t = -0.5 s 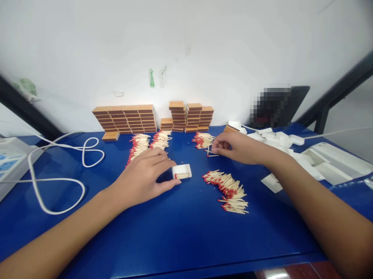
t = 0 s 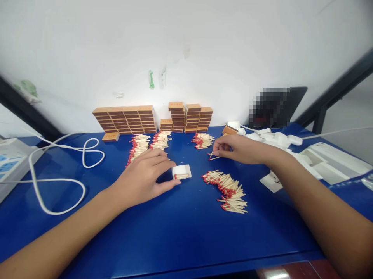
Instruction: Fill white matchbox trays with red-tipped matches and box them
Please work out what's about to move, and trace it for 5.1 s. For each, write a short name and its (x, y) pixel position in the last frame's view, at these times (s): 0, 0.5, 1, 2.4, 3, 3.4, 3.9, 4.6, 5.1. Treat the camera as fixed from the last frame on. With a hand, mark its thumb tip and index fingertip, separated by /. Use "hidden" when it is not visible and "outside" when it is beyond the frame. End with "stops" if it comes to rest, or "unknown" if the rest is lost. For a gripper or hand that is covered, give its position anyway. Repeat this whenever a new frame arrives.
red-tipped match: (212, 153) (210, 157) (185, 168) hidden hidden hidden hidden hidden hidden
red-tipped match: (214, 159) (214, 159) (214, 159) (214, 159) (214, 159) (202, 159) (200, 160) (182, 171) hidden
right hand: (213, 156)/(217, 156) (210, 159)/(217, 160) (188, 168)/(191, 170) (208, 148)/(206, 150) (205, 150)/(210, 153) (203, 159)/(207, 159) (199, 158)/(207, 163) (186, 170)/(187, 172) (207, 150)/(209, 151)

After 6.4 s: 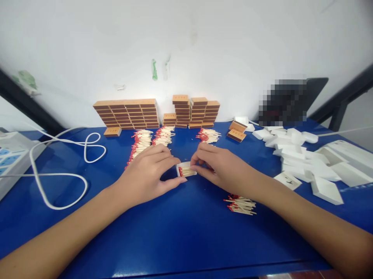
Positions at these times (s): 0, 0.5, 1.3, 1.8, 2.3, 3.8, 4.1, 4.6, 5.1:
red-tipped match: hidden (207, 146) (204, 147) (191, 159) (186, 168) hidden hidden hidden hidden
red-tipped match: hidden hidden hidden hidden hidden (208, 144) (207, 144) (206, 147) (193, 158)
right hand: (193, 167)/(193, 169) (213, 147)/(214, 148) (209, 146)/(211, 149) (198, 158)/(200, 161) (191, 167)/(192, 169) (216, 141)/(217, 145) (213, 142)/(215, 146) (211, 145)/(213, 148) (201, 155)/(202, 160)

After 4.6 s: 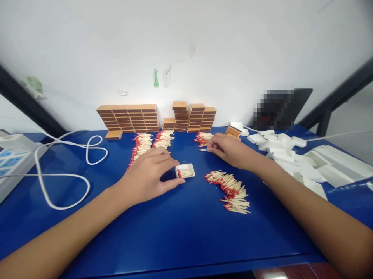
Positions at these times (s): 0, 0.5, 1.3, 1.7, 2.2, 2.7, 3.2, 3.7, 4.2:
red-tipped match: (204, 150) (192, 160) hidden hidden hidden hidden hidden hidden hidden
red-tipped match: hidden hidden (208, 147) (204, 149) (204, 148) (204, 148) (203, 149) (186, 167) hidden
right hand: (208, 148)/(211, 151) (199, 157)/(200, 162) (213, 143)/(213, 144) (209, 147)/(210, 150) (208, 147)/(206, 147) (208, 147)/(206, 148) (207, 147)/(211, 150) (190, 166)/(190, 168) (213, 145)/(213, 147)

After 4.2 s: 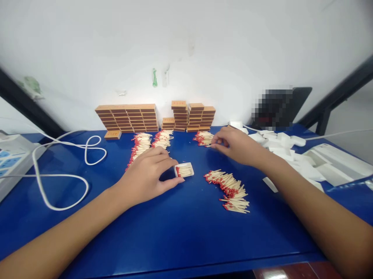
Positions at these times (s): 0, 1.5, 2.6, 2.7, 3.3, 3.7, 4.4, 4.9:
red-tipped match: (209, 145) (186, 169) hidden hidden hidden hidden hidden hidden
small bunch of red-tipped matches: hidden hidden (208, 147) (208, 146) (209, 148) (205, 147) (201, 149) (200, 151)
right hand: (213, 144)/(213, 147) (190, 167)/(191, 169) (214, 144)/(216, 146) (214, 144)/(217, 147) (215, 146)/(218, 150) (209, 146)/(214, 150) (206, 148)/(206, 149) (203, 150)/(206, 153)

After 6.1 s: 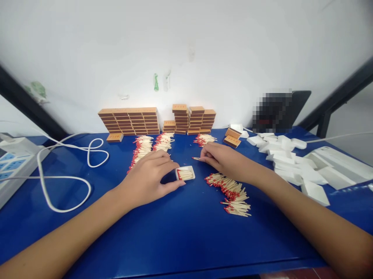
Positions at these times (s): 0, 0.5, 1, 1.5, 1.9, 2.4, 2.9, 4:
small bunch of red-tipped matches: (198, 159) (195, 160) (196, 158) (185, 170) hidden hidden hidden hidden
red-tipped match: hidden hidden hidden hidden hidden hidden (208, 149) (194, 159)
right hand: (202, 157)/(205, 162) (202, 158)/(206, 162) (203, 156)/(207, 161) (189, 169)/(192, 173) (193, 169)/(197, 172) (214, 145)/(215, 147) (214, 148)/(217, 152) (200, 157)/(203, 161)

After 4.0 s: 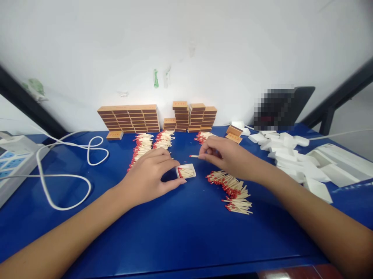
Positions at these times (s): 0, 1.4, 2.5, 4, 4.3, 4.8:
red-tipped match: hidden (209, 147) (188, 170) hidden hidden hidden
right hand: (201, 155)/(204, 159) (214, 147)/(217, 151) (190, 169)/(192, 170) (211, 146)/(210, 146) (211, 146)/(210, 146) (207, 148)/(210, 151)

